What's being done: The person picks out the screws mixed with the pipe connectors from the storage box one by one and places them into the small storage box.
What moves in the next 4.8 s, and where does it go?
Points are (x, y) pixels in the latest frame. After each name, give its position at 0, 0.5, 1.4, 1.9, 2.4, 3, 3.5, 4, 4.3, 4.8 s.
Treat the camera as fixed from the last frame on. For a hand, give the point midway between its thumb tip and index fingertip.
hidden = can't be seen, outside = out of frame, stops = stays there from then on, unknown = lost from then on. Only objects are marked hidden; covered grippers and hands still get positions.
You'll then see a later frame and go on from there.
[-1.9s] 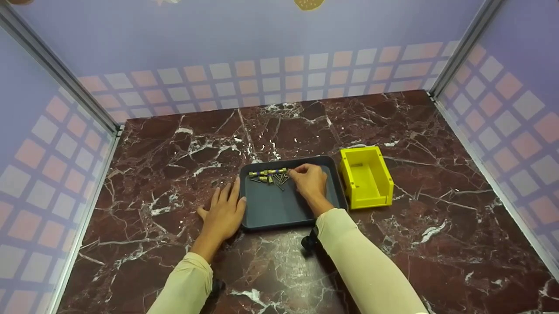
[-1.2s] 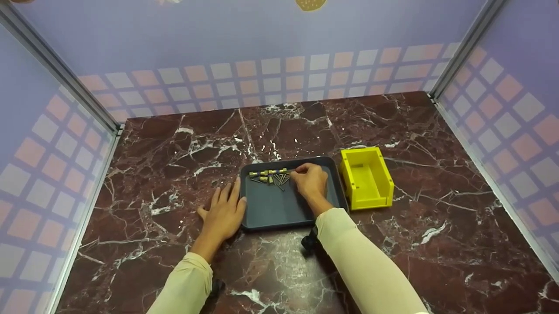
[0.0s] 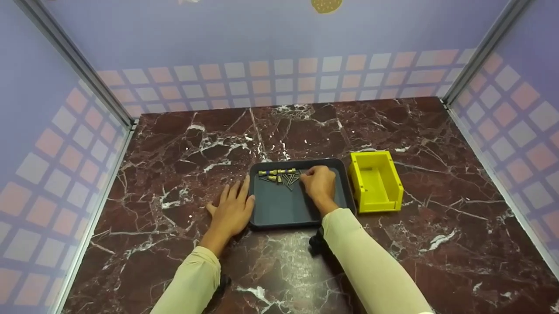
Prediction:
small dark metal screw: (302, 174) (301, 174) (302, 168) (311, 167) (324, 165) (346, 162) (363, 163) (373, 165) stops
right hand: (300, 174) (300, 174) (304, 171) (313, 168) (325, 166) (346, 164) (362, 164) (371, 165) stops

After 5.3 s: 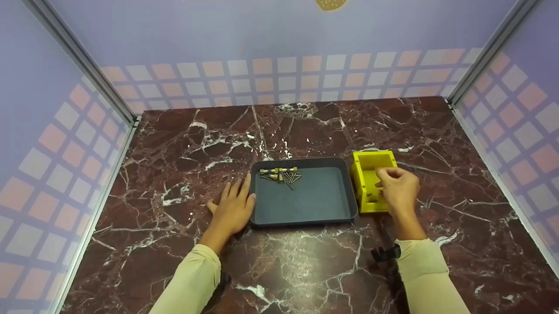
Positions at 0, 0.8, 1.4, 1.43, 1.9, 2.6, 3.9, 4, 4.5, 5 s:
right hand: (375, 166) (365, 163) (350, 160) (349, 159) (338, 157) (322, 160) (305, 168) (304, 168) (300, 169) (296, 169)

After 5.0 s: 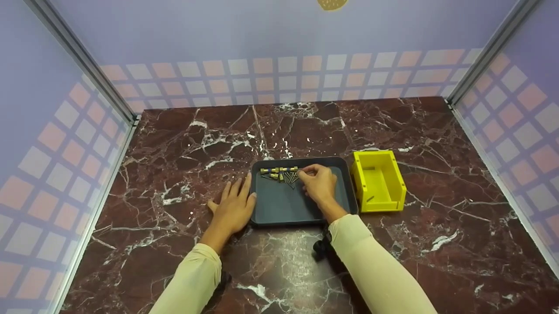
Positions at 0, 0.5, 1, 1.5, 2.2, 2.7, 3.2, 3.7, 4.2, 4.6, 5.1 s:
small dark metal screw: (296, 179) hidden hidden hidden (296, 179) (296, 178) (296, 179) (296, 179) (298, 177) (301, 175) (308, 172)
right hand: (296, 168) (294, 169) (294, 170) (295, 173) (297, 176) (296, 177) (296, 178) (298, 178) (300, 176) (303, 174) (310, 172)

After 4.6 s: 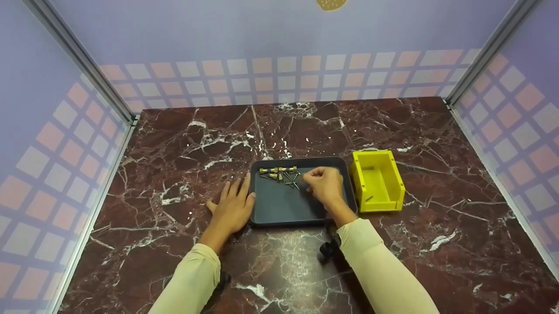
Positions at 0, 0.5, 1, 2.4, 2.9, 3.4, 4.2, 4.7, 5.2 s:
small dark metal screw: (300, 175) (307, 172) (317, 168) (366, 163) (372, 164) (371, 166) hidden hidden hidden
right hand: (302, 174) (309, 171) (317, 168) (364, 161) (371, 163) (370, 166) (371, 166) (368, 167) (359, 165)

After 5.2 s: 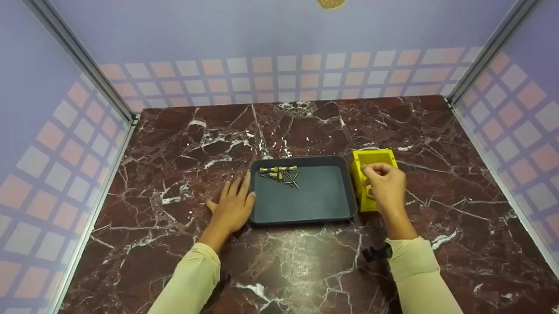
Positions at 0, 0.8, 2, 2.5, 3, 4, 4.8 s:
right hand: (359, 164) (332, 166) (303, 175) (295, 176) (294, 178) (295, 181) (295, 184)

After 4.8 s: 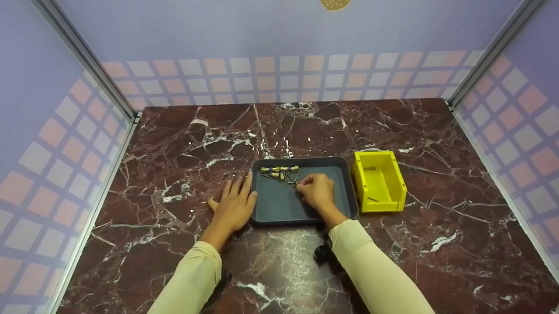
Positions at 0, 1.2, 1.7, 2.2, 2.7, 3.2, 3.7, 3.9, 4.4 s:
small dark metal screw: (296, 187) (304, 179) (312, 174) (325, 169) (345, 165) (366, 166) (372, 167) stops
right hand: (297, 184) (304, 178) (312, 175) (323, 170) (343, 166) (362, 165) (368, 167) stops

